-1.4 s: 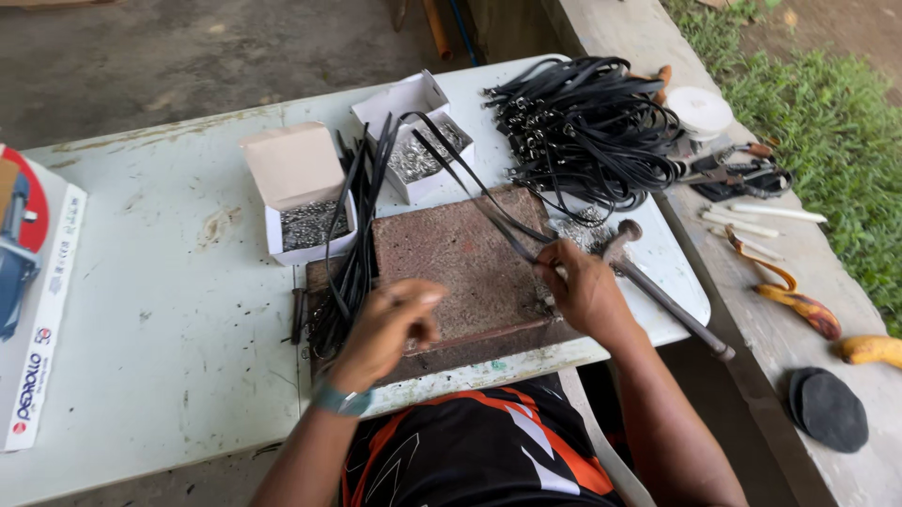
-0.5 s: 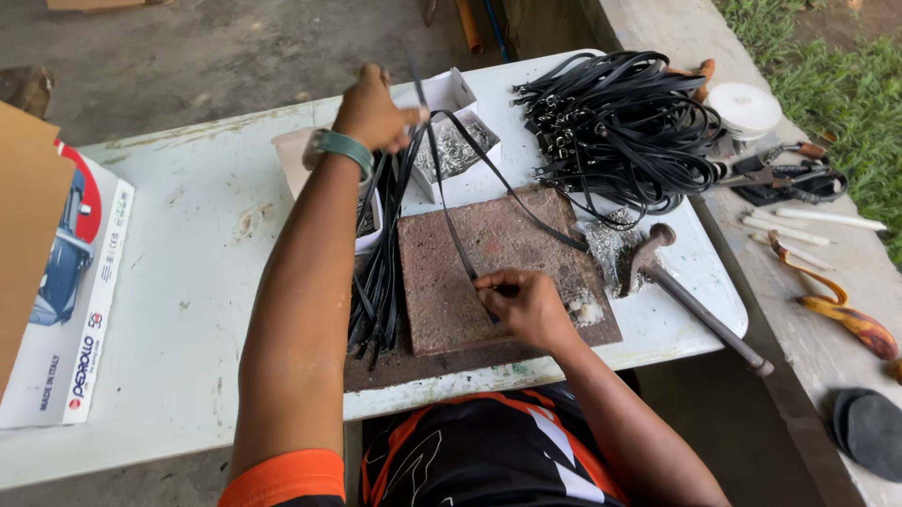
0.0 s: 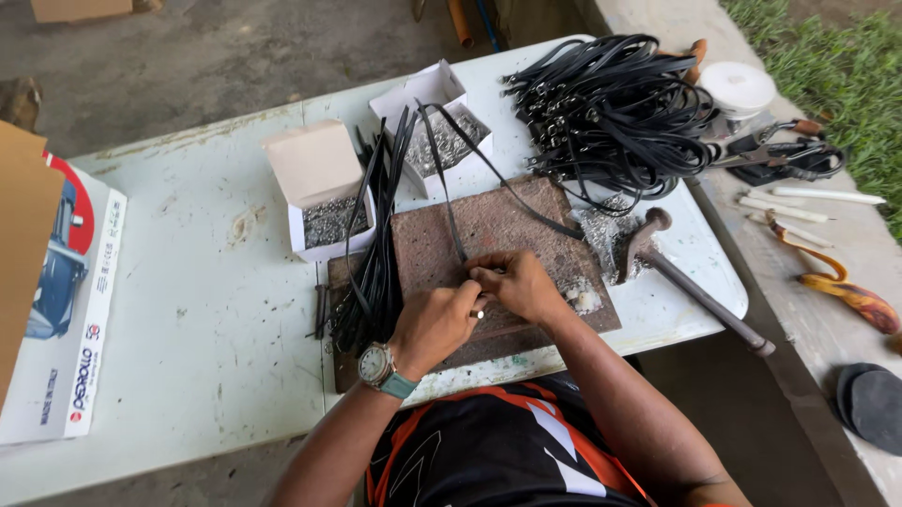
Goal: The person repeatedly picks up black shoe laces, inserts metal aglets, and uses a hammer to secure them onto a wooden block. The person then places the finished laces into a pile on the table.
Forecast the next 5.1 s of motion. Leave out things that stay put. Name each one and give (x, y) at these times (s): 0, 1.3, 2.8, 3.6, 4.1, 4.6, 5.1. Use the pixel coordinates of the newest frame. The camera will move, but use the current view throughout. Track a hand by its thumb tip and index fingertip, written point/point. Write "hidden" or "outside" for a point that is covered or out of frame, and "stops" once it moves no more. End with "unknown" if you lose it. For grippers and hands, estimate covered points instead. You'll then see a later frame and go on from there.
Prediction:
metal hammer: (688, 284) (688, 284) (772, 197) (700, 160) (705, 265) (684, 285) (706, 287)
black lace strap: (445, 194) (454, 207) (451, 199) (454, 199) (436, 184) (378, 204) (378, 208)
black lace strap: (498, 173) (498, 173) (498, 173) (498, 173) (498, 173) (498, 173) (517, 177)
thin metal punch: (476, 314) (433, 281) (473, 281) (478, 283) (356, 249) (341, 304) (345, 307)
left hand: (480, 305)/(471, 297) (450, 284)/(442, 281) (483, 298)/(477, 293) (484, 295)/(477, 292) (365, 250)/(371, 249) (355, 305)/(345, 305) (361, 307)/(354, 313)
right hand: (474, 272)/(468, 267) (481, 364)/(478, 314) (730, 216)/(764, 223) (644, 206)/(642, 196) (690, 270)/(707, 257) (662, 284)/(671, 256) (577, 243)/(577, 218)

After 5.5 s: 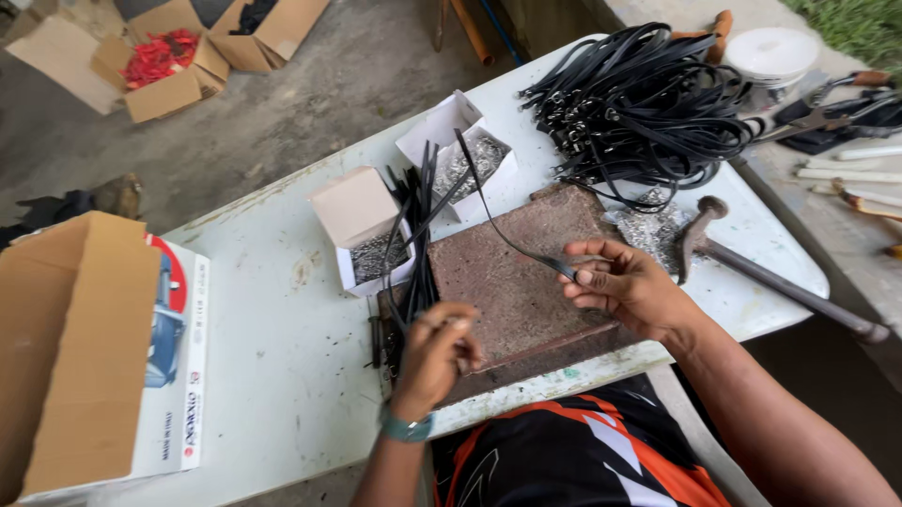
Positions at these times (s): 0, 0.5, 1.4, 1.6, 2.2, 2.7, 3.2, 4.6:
black lace strap: (493, 225) (488, 245) (454, 225) (463, 237) (453, 241) (455, 243) (454, 241) (455, 253)
thin metal punch: (441, 325) (409, 171) (492, 333) (470, 319) (462, 306) (454, 295) (464, 301) (458, 325)
left hand: (462, 317)/(475, 311) (440, 153)/(455, 153) (499, 315)/(490, 311) (486, 327)/(483, 331) (481, 319)/(474, 329) (477, 309)/(465, 324) (484, 334)/(465, 336) (481, 330)/(472, 325)
right hand: (583, 274)/(568, 249) (564, 343)/(548, 330) (505, 290)/(487, 291) (512, 348)/(501, 313) (511, 389)/(489, 342) (507, 389)/(486, 342) (512, 395)/(494, 347) (569, 356)/(550, 317)

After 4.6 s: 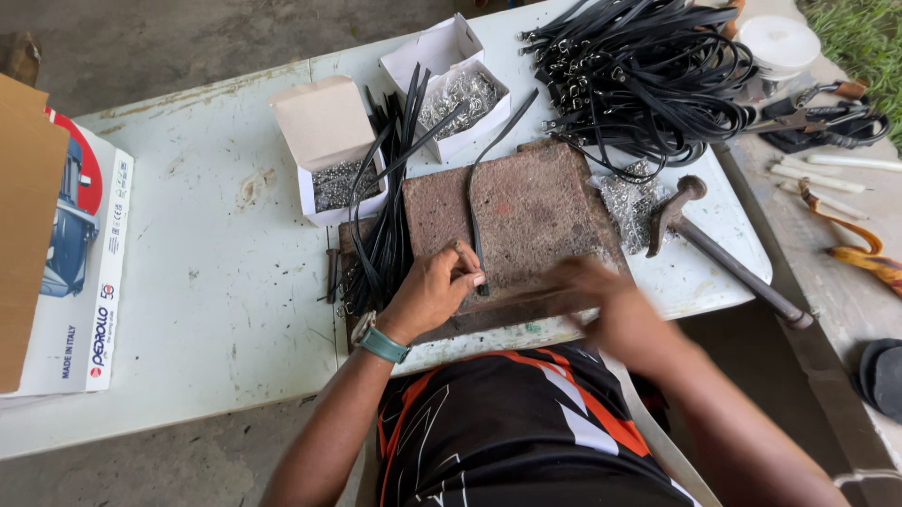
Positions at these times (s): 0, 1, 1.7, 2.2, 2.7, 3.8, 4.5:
metal hammer: (723, 258) (824, 140) (587, 229) (737, 247) (719, 251) (744, 233) (729, 238)
black lace strap: (469, 186) (483, 184) (477, 170) (472, 169) (440, 185) (419, 173) (419, 173)
thin metal punch: (461, 265) (493, 275) (492, 263) (380, 216) (360, 274) (392, 290) (508, 330)
left hand: (484, 272)/(475, 266) (501, 290)/(497, 287) (501, 279)/(496, 270) (382, 217)/(383, 211) (370, 274)/(368, 270) (419, 290)/(406, 290) (511, 344)/(508, 331)
right hand: (572, 306)/(560, 264) (730, 152)/(759, 152) (607, 226)/(586, 192) (718, 248)/(736, 228) (692, 250)/(708, 232) (733, 211)/(750, 193) (552, 339)/(536, 316)

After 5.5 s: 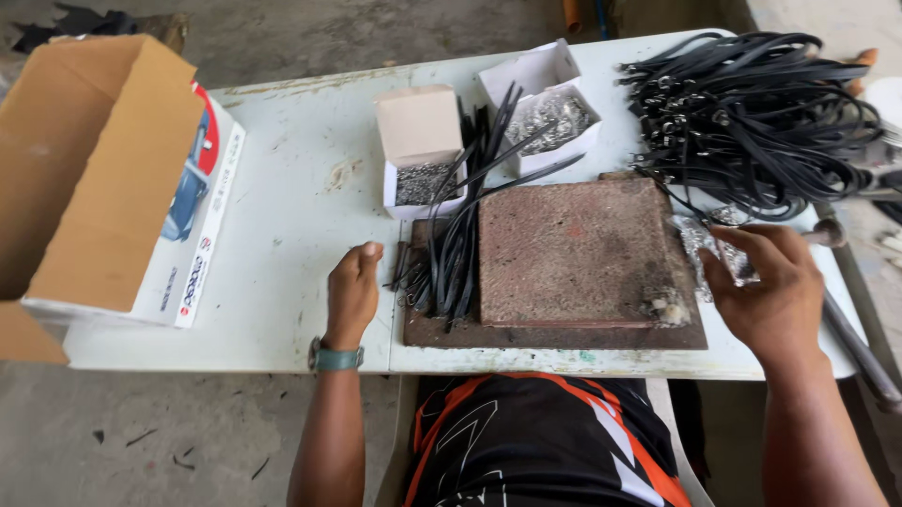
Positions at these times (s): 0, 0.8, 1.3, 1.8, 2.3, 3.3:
thin metal punch: (719, 249) (725, 268) stops
left hand: (376, 241)/(382, 243) (465, 281)/(429, 206) (451, 259)/(418, 196) (449, 242)/(417, 189) (472, 272)/(435, 199) (458, 255)/(430, 196)
right hand: (705, 257)/(716, 240) (553, 271)/(547, 248) (472, 275)/(473, 266) (436, 307)/(430, 290) (501, 366)/(490, 349) (441, 319)/(429, 306)

